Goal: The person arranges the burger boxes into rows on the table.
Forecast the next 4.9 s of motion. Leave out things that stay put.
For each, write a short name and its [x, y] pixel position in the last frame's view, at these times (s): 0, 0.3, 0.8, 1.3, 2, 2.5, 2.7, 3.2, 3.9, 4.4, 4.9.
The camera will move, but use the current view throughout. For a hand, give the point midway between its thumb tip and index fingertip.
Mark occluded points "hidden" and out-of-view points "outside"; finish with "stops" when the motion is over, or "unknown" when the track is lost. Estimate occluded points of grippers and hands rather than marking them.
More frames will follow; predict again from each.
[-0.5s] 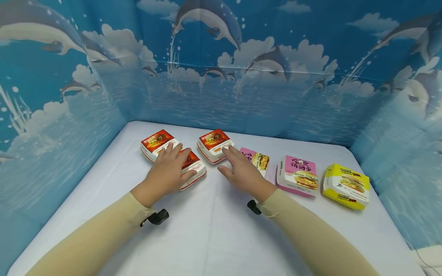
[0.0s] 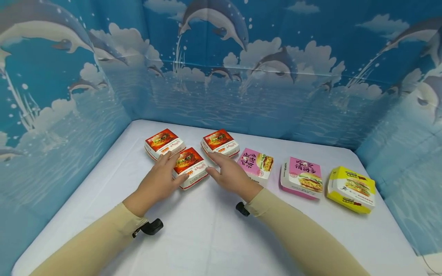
red and white burger box: [189, 167] [187, 165] [187, 166] [186, 166] [187, 165] [184, 168] [183, 171] [181, 178] [179, 186] [177, 190] [176, 193]
left hand: [190, 164] [188, 168] [189, 170] [190, 170] [190, 170] [188, 170] [187, 171] [188, 176] [188, 183] [186, 187] [185, 190]
right hand: [213, 161] [208, 163] [206, 167] [206, 166] [205, 165] [203, 169] [202, 171] [202, 177] [203, 186] [201, 190] [201, 191]

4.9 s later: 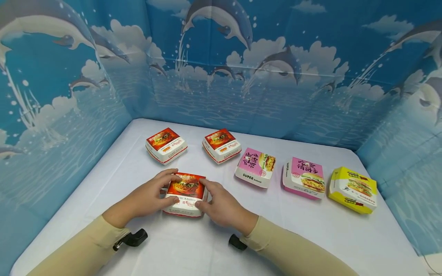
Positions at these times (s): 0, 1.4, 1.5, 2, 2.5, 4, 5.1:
left hand: [187, 190] [187, 190] [187, 190] [187, 191] [186, 190] [186, 189] [162, 148]
right hand: [204, 191] [202, 194] [201, 194] [202, 195] [202, 194] [203, 191] [205, 152]

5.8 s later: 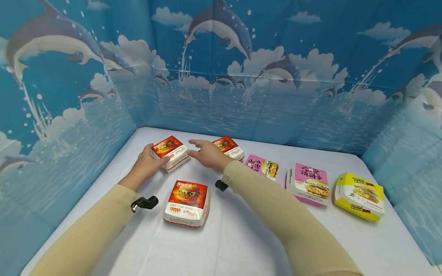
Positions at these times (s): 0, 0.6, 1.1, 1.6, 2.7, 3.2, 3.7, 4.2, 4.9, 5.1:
red and white burger box: [171, 153] [172, 153] [171, 153] [171, 152] [181, 154] [187, 158] [193, 160] [198, 160] [200, 162] [200, 164]
left hand: [166, 150] [168, 151] [169, 152] [169, 151] [180, 151] [185, 155] [191, 157] [196, 157] [198, 158] [198, 160]
right hand: [194, 147] [188, 147] [187, 149] [188, 149] [200, 153] [206, 158] [211, 161] [216, 162] [218, 164] [218, 165]

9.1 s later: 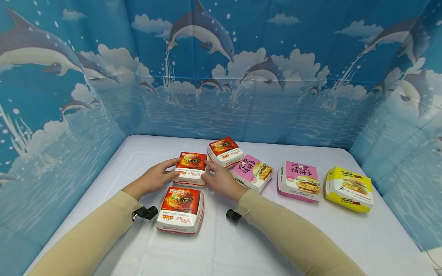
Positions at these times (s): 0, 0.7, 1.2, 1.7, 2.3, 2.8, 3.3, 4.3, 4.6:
left hand: [187, 165] [187, 165] [188, 165] [188, 164] [182, 156] [196, 153] [228, 161] [253, 174] [254, 176]
right hand: [209, 167] [209, 167] [210, 167] [210, 167] [217, 170] [241, 165] [260, 161] [266, 164] [265, 166]

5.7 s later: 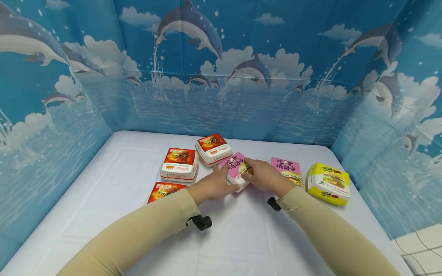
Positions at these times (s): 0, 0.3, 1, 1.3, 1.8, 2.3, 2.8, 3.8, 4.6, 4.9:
pink burger box: [235, 171] [235, 172] [235, 174] [234, 176] [233, 179] [232, 184] [231, 188] [230, 196] [230, 203] [229, 205]
left hand: [240, 175] [240, 175] [237, 173] [236, 173] [233, 176] [230, 182] [227, 185] [227, 191] [227, 198] [226, 198]
right hand: [250, 167] [249, 167] [247, 169] [246, 170] [245, 176] [246, 181] [246, 184] [244, 194] [244, 202] [244, 204]

